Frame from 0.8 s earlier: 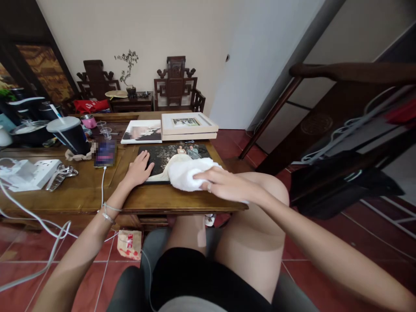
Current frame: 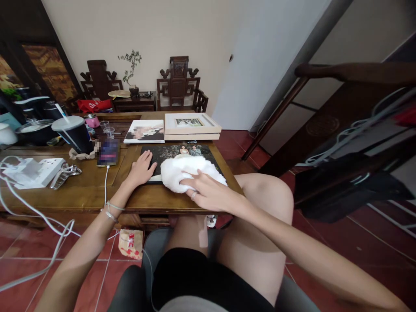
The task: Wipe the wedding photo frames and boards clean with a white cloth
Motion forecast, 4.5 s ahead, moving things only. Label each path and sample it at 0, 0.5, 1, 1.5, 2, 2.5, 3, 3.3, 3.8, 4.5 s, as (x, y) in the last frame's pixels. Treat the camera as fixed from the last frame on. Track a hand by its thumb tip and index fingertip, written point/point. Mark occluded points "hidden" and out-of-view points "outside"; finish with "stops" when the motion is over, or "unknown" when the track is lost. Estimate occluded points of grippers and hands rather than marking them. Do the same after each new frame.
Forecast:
white cloth: (188, 173) (179, 142) (180, 173) (167, 154) (187, 152) (194, 147) (199, 143) (209, 167) (203, 146) (210, 171)
left hand: (156, 163)/(154, 154) (152, 161)/(153, 154) (152, 162)/(154, 153) (139, 147)/(144, 144) (154, 163)/(154, 154) stops
right hand: (188, 188)/(179, 188) (168, 150)/(163, 148) (181, 186)/(174, 190) (158, 169)/(151, 167) (187, 154)/(182, 159) unknown

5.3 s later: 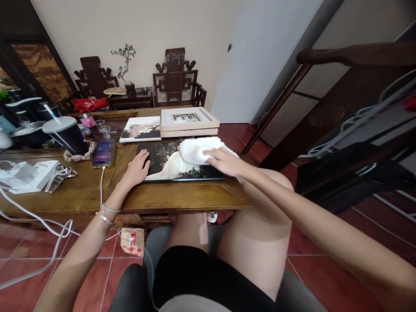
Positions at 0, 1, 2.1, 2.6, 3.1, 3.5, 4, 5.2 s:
white cloth: (202, 150) (201, 158) (190, 171) (178, 142) (181, 173) (170, 142) (175, 164) (183, 155)
right hand: (205, 160)/(205, 166) (200, 178)/(192, 178) (193, 189)/(184, 190) (170, 151)/(165, 149) (184, 189)/(176, 193) (168, 147)/(165, 152) (172, 183)/(165, 183) (186, 162)/(182, 167)

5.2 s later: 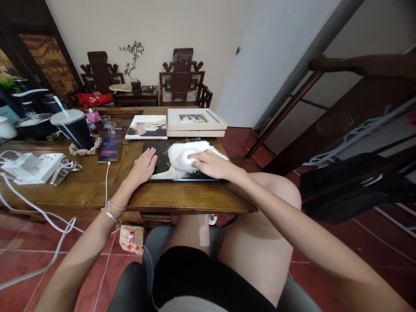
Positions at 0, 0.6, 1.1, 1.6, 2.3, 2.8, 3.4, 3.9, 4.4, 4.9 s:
white cloth: (191, 155) (201, 149) (208, 145) (207, 154) (218, 167) (200, 140) (203, 171) (192, 144) (190, 166) (184, 143)

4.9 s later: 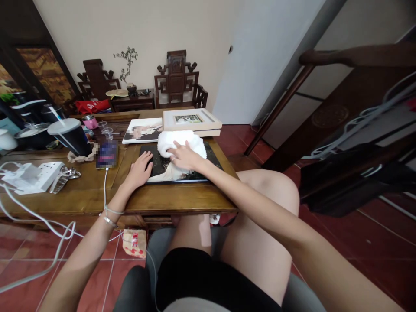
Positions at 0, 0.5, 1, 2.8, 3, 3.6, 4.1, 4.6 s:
white cloth: (180, 145) (178, 166) (175, 149) (167, 144) (195, 142) (201, 162) (200, 142) (202, 165)
right hand: (172, 156)/(166, 153) (176, 171)/(170, 174) (165, 164)/(160, 160) (171, 145)/(169, 148) (195, 146)/(191, 148) (210, 165)/(208, 172) (199, 153)/(195, 157) (211, 171)/(208, 176)

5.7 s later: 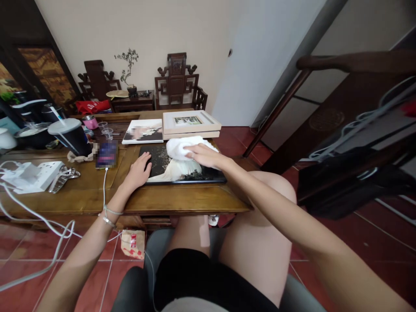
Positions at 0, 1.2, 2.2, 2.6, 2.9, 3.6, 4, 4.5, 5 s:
white cloth: (187, 148) (182, 147) (179, 156) (177, 166) (169, 143) (177, 166) (167, 161) (183, 149) (169, 145)
left hand: (151, 163)/(153, 156) (150, 163)/(152, 156) (150, 163)/(152, 156) (151, 163)/(152, 156) (150, 163)/(152, 156) (150, 164)/(152, 156) (138, 151)/(143, 144) (151, 164)/(154, 156) (151, 164)/(152, 156)
right hand: (187, 153)/(181, 155) (174, 161)/(169, 158) (170, 172)/(165, 171) (175, 168)/(168, 171) (165, 146)/(160, 147) (178, 168)/(171, 172) (155, 180)/(148, 177) (178, 149)/(173, 150) (170, 145)/(166, 146)

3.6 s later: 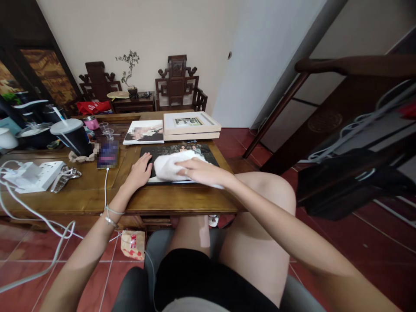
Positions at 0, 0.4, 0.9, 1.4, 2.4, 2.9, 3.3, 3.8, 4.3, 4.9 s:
white cloth: (178, 166) (168, 161) (184, 149) (170, 145) (196, 142) (205, 177) (196, 143) (204, 178) (190, 145) (179, 156)
left hand: (151, 164)/(153, 156) (139, 151)/(144, 144) (152, 164)/(154, 156) stops
right hand: (179, 168)/(171, 172) (156, 180)/(149, 177) (179, 150)/(174, 151) (171, 146)/(167, 146) (198, 145)/(192, 145) (213, 190)/(208, 194) (198, 144)/(193, 147) (210, 195)/(206, 200) (182, 155)/(177, 153) (180, 158)/(175, 163)

